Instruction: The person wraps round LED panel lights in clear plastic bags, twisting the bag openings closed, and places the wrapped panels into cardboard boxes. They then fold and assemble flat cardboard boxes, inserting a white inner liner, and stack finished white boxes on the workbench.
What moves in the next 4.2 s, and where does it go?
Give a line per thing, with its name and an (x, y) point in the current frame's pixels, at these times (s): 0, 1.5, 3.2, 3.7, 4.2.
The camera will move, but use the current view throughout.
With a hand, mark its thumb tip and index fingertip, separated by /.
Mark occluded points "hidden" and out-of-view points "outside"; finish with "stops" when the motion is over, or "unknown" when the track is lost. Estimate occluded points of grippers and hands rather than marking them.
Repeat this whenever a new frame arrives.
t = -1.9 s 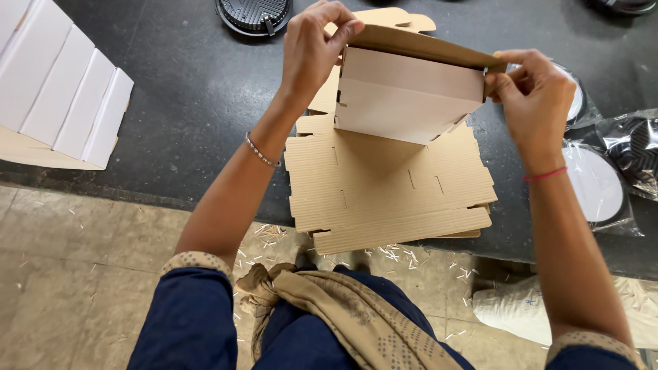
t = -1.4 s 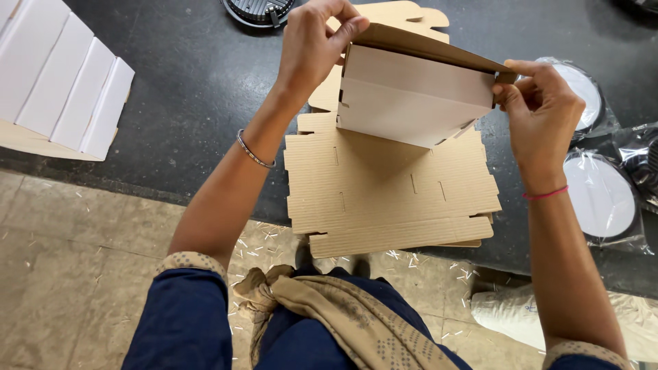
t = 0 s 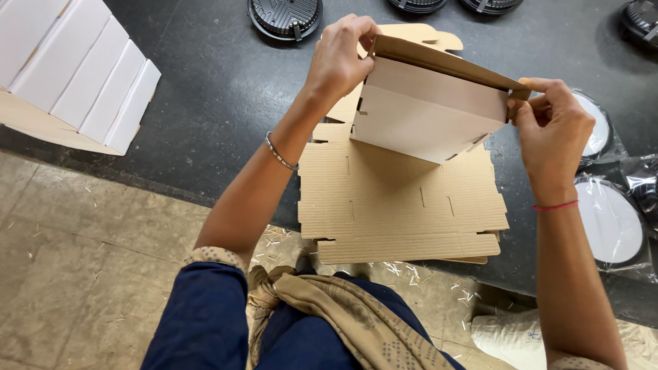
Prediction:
white cardboard box: (430, 105) (424, 105) outside outside hidden
left hand: (371, 53)/(376, 38) (380, 64)/(369, 68) outside outside (124, 159)/(95, 141)
right hand: (519, 101)/(520, 89) (480, 121)/(475, 133) outside unknown

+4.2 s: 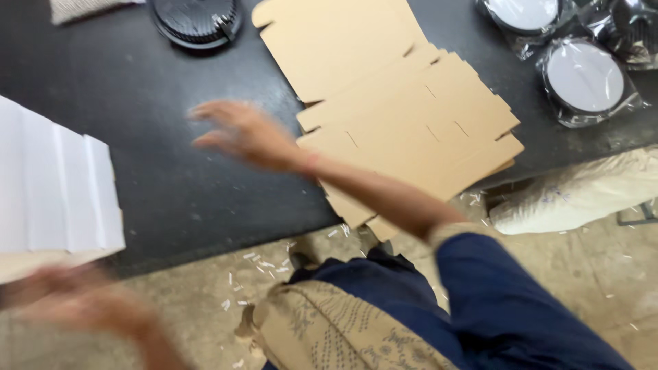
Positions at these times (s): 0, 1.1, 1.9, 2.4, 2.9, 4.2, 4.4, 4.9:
stack of flat cardboard blanks: (386, 108) (403, 112) (383, 152) (247, 165) (275, 92) (356, 123) (355, 118) (361, 122)
foldable brown and white cardboard box: (391, 118) (403, 124) (389, 178) (272, 176) (280, 110) (354, 143) (357, 134) (360, 138)
left hand: (125, 256)/(82, 255) (302, 156)/(280, 141) (299, 221)/(288, 206) (231, 282)/(221, 281) (201, 187)/(156, 173) (278, 152)/(268, 142) (277, 151)/(262, 148) (262, 174)/(253, 165)
right hand: (207, 137)/(193, 118) (482, 145)/(480, 133) (474, 166)/(465, 153) (410, 133)/(401, 105) (377, 87)/(380, 58) (435, 116)/(444, 110) (439, 119)/(444, 112) (455, 142)/(469, 127)

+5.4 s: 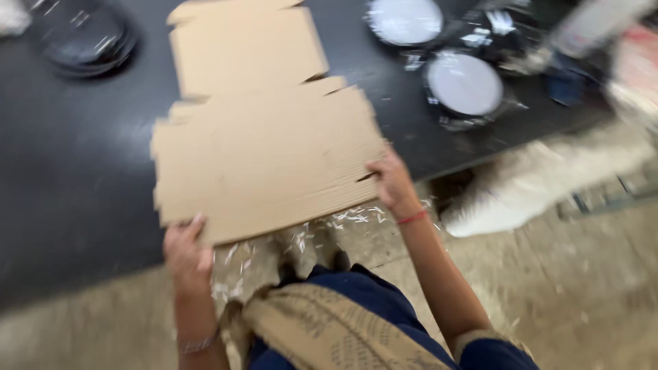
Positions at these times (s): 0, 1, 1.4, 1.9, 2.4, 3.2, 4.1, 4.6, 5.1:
stack of flat cardboard blanks: (262, 134) (275, 150) stops
foldable brown and white cardboard box: (265, 149) (289, 138) (283, 140) (283, 144) (267, 145) (267, 144) (283, 148) (287, 146) (288, 147)
left hand: (203, 228)/(198, 214) (226, 111)/(221, 117) (244, 128)/(241, 110) (221, 84)/(228, 96) (144, 209)/(167, 205) (245, 204)/(232, 182) (190, 98)/(227, 107) (225, 122)/(212, 116) (234, 134)/(215, 119)
right hand: (369, 161)/(367, 132) (314, 90)/(315, 93) (308, 114)/(300, 95) (282, 74)/(289, 84) (398, 127)/(380, 142) (303, 214)/(288, 201) (311, 195)/(302, 193) (291, 210)/(266, 201) (248, 201)/(263, 182)

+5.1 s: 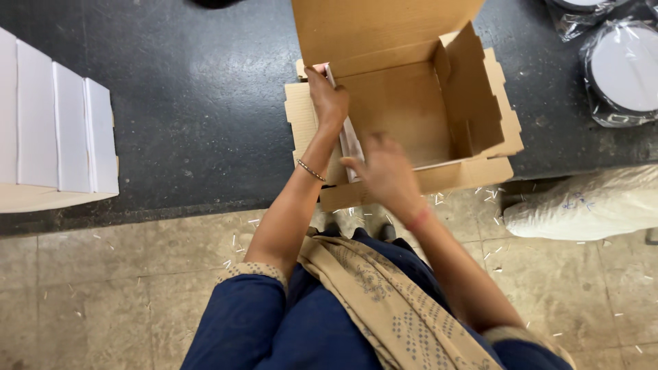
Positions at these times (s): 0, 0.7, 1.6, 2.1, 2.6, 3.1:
foldable brown and white cardboard box: (396, 108) (416, 88) (385, 107) (368, 110) (362, 114) (354, 108)
left hand: (337, 84)/(321, 63) (387, 143)/(370, 122) (385, 172)/(395, 171) (369, 159)/(359, 146) (409, 168)/(396, 173) (396, 156)/(385, 136)
right hand: (352, 160)/(368, 143) (386, 147)/(397, 148) (489, 92)/(492, 80) (473, 123)/(451, 114) (453, 120)/(427, 126) (424, 107)/(400, 103)

